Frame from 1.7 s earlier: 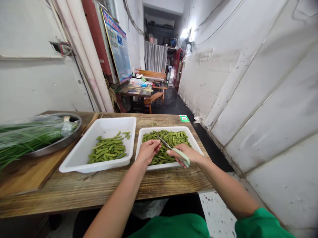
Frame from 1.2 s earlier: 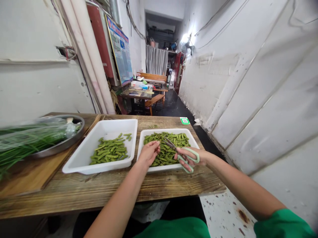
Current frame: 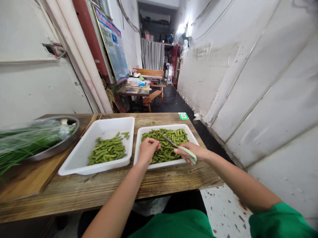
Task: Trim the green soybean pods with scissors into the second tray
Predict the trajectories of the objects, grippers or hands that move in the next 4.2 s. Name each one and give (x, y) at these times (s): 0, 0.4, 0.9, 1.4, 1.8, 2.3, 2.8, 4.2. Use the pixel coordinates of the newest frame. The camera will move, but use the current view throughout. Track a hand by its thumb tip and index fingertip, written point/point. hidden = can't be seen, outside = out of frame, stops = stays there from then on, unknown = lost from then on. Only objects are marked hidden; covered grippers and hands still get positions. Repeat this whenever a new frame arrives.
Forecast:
scissors with pale green handles: (179, 147) (186, 145) (189, 145) (187, 147) (186, 148) (186, 149) (183, 148) (181, 146)
left hand: (160, 142)/(158, 142) (171, 149)/(172, 147) (170, 144)/(169, 146) (167, 141)/(165, 145) (167, 143)/(165, 146) (169, 143)/(167, 148) (169, 138)/(171, 143) (164, 137)/(161, 135)
right hand: (174, 151)/(183, 157) (180, 148)/(189, 154) (184, 149)/(192, 154) (183, 152)/(189, 154) (182, 154)/(186, 156) (183, 154)/(189, 157) (178, 154)/(181, 157) (176, 153)/(179, 146)

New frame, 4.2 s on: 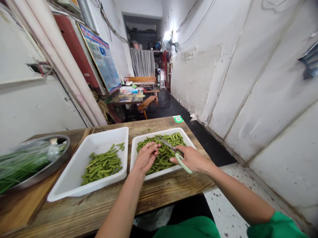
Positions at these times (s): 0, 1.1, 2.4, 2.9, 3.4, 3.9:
scissors with pale green handles: (176, 153) (173, 151) (174, 148) (172, 151) (172, 146) (172, 146)
left hand: (158, 146)/(156, 144) (146, 152)/(146, 149) (160, 144)/(159, 146) (159, 148)/(156, 149) (158, 143)/(156, 144) (161, 146)/(159, 147)
right hand: (172, 161)/(175, 153) (172, 158)/(175, 153) (171, 155)/(172, 147) (171, 158)/(174, 155) (170, 155)/(171, 146) (169, 154)/(170, 147)

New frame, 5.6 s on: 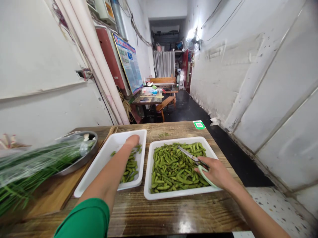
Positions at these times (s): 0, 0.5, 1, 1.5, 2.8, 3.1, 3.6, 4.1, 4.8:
scissors with pale green handles: (197, 161) (199, 161) (201, 160) (200, 158) (191, 170) (195, 168) (193, 167) (196, 173) (200, 170)
green soybean pod: hidden hidden (149, 140) hidden (172, 165) (172, 166) (173, 160) (173, 166) hidden
right hand: (197, 169)/(196, 160) (197, 168)/(197, 160) (198, 166)/(198, 159) (199, 166)/(201, 162) (189, 180)/(191, 171) (193, 178)/(195, 169) (189, 177)/(191, 166) (193, 182)/(199, 179) (199, 180)/(200, 175)

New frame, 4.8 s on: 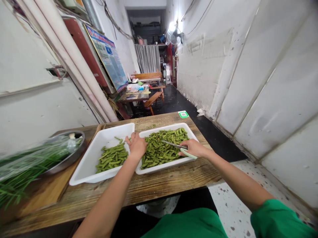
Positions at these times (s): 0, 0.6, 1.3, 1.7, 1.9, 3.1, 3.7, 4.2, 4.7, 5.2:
scissors with pale green handles: (180, 147) (181, 145) (177, 144) (178, 146) (178, 148) (178, 147) (177, 147) (177, 143) (178, 141) (176, 145)
green soybean pod: hidden (157, 138) (160, 141) (161, 143) (161, 145) (165, 146) (161, 148) hidden hidden hidden
left hand: (146, 142)/(145, 143) (159, 140)/(160, 139) (162, 141)/(161, 139) (164, 143)/(162, 142) (165, 145)/(162, 143) (169, 148)/(169, 147) (162, 147)/(162, 147) (155, 141)/(157, 140) (157, 142)/(155, 143) (162, 142)/(160, 143)
right hand: (179, 155)/(181, 151) (179, 153)/(181, 149) (175, 152)/(175, 144) (175, 155)/(178, 151) (177, 155)/(180, 153) (176, 154)/(179, 151) (175, 154)/(181, 152) (174, 147)/(177, 144) (175, 148)/(176, 138) (173, 153)/(173, 144)

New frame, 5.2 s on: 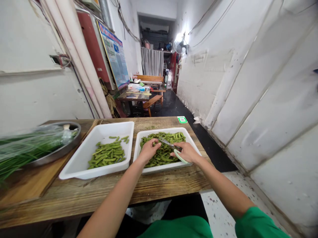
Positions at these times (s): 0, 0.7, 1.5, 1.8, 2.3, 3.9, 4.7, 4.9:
green soybean pod: hidden hidden hidden hidden hidden (160, 139) (163, 148) (160, 144)
right hand: (171, 155)/(172, 147) (170, 157)/(172, 153) (171, 154)/(172, 149) (169, 155)/(171, 149) (170, 158)/(175, 157) (175, 152)/(177, 147) (175, 158)/(179, 155) (177, 153)/(179, 150)

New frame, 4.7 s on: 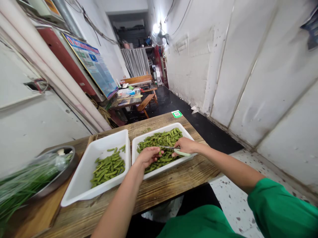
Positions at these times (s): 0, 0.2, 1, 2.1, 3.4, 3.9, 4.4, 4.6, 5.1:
scissors with pale green handles: (175, 149) (175, 145) (175, 146) (176, 144) (174, 143) (169, 144) (174, 149) (175, 147) (172, 145)
green soybean pod: hidden hidden hidden hidden (150, 137) (154, 141) (160, 148) (157, 144) (154, 141)
left hand: (161, 149)/(160, 149) (158, 145)/(156, 145) (157, 145)/(156, 143) (151, 144)/(149, 143) (152, 137)/(153, 137) (159, 141)/(159, 142) (163, 148)/(162, 149) (159, 143)/(158, 144) (155, 139)/(155, 140)
right hand: (172, 158)/(177, 154) (173, 153)/(176, 149) (172, 154)/(175, 149) (175, 150)/(177, 147) (171, 150)/(174, 146) (166, 152)/(170, 147) (171, 155)/(177, 153) (173, 153)/(178, 150) (169, 151)/(173, 148)

